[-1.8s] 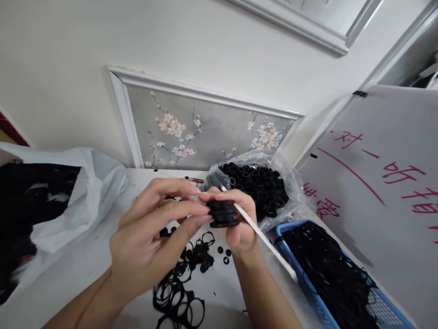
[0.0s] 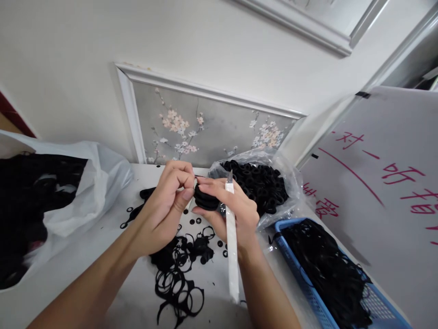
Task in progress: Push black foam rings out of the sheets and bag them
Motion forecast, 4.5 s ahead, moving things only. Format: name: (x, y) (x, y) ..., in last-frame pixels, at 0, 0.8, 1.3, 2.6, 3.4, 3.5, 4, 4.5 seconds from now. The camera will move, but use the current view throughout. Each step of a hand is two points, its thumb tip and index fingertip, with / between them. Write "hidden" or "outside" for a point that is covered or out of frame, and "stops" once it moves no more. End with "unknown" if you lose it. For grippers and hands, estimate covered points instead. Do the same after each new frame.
white-handled craft knife: (232, 239) (253, 228) (245, 234) (262, 235) (236, 238) (246, 229) (253, 239) (255, 243)
stack of black foam rings: (207, 196) (212, 200) (209, 196) (219, 210) (213, 189) (219, 182) (215, 200) (214, 202)
left hand: (188, 193)/(189, 205) (193, 196)/(200, 198) (195, 191)/(195, 200) (196, 213)/(207, 215) (194, 201)/(196, 214) (188, 210)/(196, 220) (190, 197)/(197, 200) (191, 201)/(199, 204)
right hand: (196, 203)/(198, 183) (216, 224)/(215, 192) (206, 214)/(210, 191) (226, 231)/(217, 196) (208, 200)/(210, 181) (214, 195)/(217, 176) (213, 221)/(216, 194) (209, 224)/(208, 196)

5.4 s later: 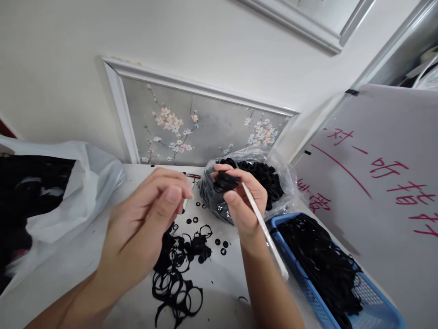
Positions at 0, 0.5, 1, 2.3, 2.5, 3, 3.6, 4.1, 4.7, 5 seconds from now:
white-handled craft knife: (264, 228) (259, 237) (247, 237) (266, 214) (271, 215) (321, 205) (280, 188) (189, 246) (203, 223) (201, 239)
stack of black foam rings: (226, 182) (216, 197) (209, 197) (215, 189) (218, 191) (297, 159) hidden hidden hidden hidden
black foam ring sheet: (166, 251) (166, 251) (166, 251) (166, 251) (166, 251) (166, 251) (166, 251) (160, 245) (148, 238) (153, 253)
left hand: (180, 192)/(190, 206) (190, 200)/(198, 206) (191, 204)/(197, 205) (173, 183)/(166, 204) (182, 191)/(178, 209) (170, 185)/(176, 195) (169, 222)/(159, 229) (153, 247)/(157, 230) (152, 235)/(145, 214) (151, 259)/(154, 247)
right hand: (224, 194)/(223, 174) (212, 218)/(210, 195) (205, 213)/(203, 194) (222, 189)/(208, 176) (231, 188)/(208, 178) (294, 163)/(300, 150) (262, 171)/(266, 166) (162, 252)/(163, 230) (168, 222)/(171, 216) (173, 240)/(176, 228)

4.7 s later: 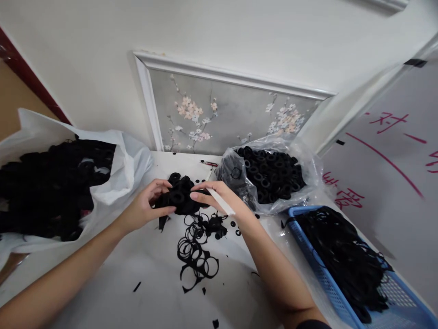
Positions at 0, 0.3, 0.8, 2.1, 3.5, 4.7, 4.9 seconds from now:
white-handled craft knife: (220, 201) (218, 214) (229, 251) (237, 248) (245, 230) (242, 256) (252, 249)
black foam ring sheet: (179, 198) (180, 214) (188, 235) (208, 224) stops
left hand: (177, 206)/(170, 189) (176, 226)/(178, 217) (188, 229)/(175, 240) (208, 226)/(211, 206) (210, 229)/(212, 219) stops
right hand: (190, 197)/(192, 193) (194, 212)/(196, 203) (210, 234)/(206, 222) (215, 228)/(210, 215) (216, 229)/(213, 228) (215, 235)/(210, 231) (223, 226)/(217, 223)

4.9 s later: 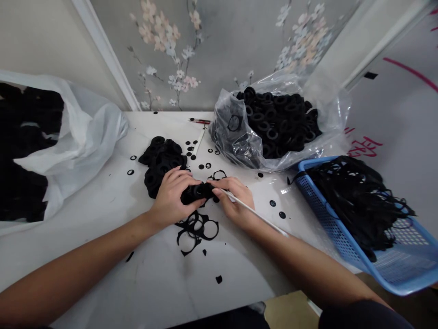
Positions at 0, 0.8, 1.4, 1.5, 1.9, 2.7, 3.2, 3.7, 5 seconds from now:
white-handled craft knife: (252, 211) (261, 186) (249, 192) (248, 195) (240, 196) (241, 207) (240, 197) (238, 209) (262, 176)
left hand: (204, 195)/(200, 185) (193, 203)/(193, 196) (190, 183)/(195, 188) (190, 181)/(194, 187) (190, 181)/(196, 188) (193, 188)/(195, 195) (197, 190)/(200, 178) (198, 193)/(199, 181) (204, 204)/(204, 191)
right hand: (215, 189)/(207, 187) (225, 177)/(222, 175) (215, 189)/(210, 187) (212, 192)/(207, 189) (204, 198)/(199, 193) (204, 201)/(196, 197) (208, 196)/(202, 191) (206, 201)/(198, 195) (224, 177)/(219, 177)

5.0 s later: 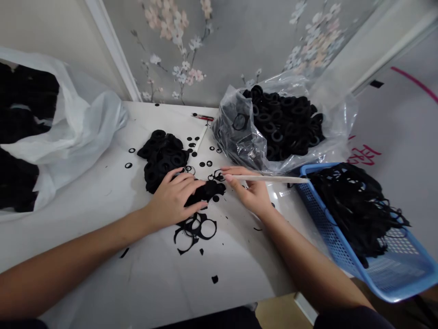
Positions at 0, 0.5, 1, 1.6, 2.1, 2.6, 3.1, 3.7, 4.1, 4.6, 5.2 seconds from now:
white-handled craft knife: (266, 178) (265, 183) (256, 180) (256, 173) (259, 170) (255, 169) (255, 169) (251, 172) (252, 172) (247, 195) (264, 180)
black foam ring sheet: (198, 193) (195, 187) stops
left hand: (204, 203)/(204, 190) (197, 206)/(207, 213) (199, 205)/(214, 203) (199, 212)/(213, 219) (201, 211)/(218, 207) (207, 211)/(215, 202) (210, 210)/(212, 193) stops
right hand: (226, 177)/(221, 176) (225, 174)/(218, 174) (223, 177)/(214, 175) (223, 176)/(215, 180) (230, 169)/(217, 172) (225, 173)/(216, 177) (224, 176)/(215, 181) (220, 184)/(212, 186) (220, 182)/(212, 185) (216, 192)/(207, 190) (225, 174)/(218, 172)

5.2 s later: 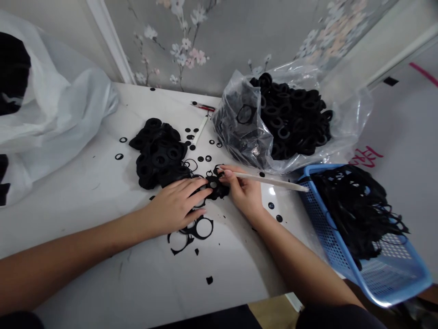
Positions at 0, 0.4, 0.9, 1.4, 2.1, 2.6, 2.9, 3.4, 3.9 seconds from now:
white-handled craft knife: (267, 180) (275, 182) (263, 169) (260, 177) (260, 177) (264, 179) (263, 176) (236, 228) (233, 227)
black foam ring sheet: (189, 182) (191, 182) (206, 188) (190, 190) (191, 192) (191, 191) (193, 194) (199, 193) (197, 195)
left hand: (206, 208)/(211, 191) (207, 208)/(211, 191) (207, 184)/(207, 181) (197, 188)/(195, 182) (197, 191)/(196, 184) (197, 190)/(198, 181) (195, 189)/(202, 183) (193, 189)/(197, 186) (194, 188)/(193, 196)
right hand: (225, 172)/(217, 169) (237, 164)/(228, 161) (227, 166)/(222, 162) (220, 181)/(211, 182) (219, 182)/(211, 184) (220, 184)/(213, 185) (228, 178)/(219, 169) (202, 202)/(199, 189) (201, 203)/(197, 192)

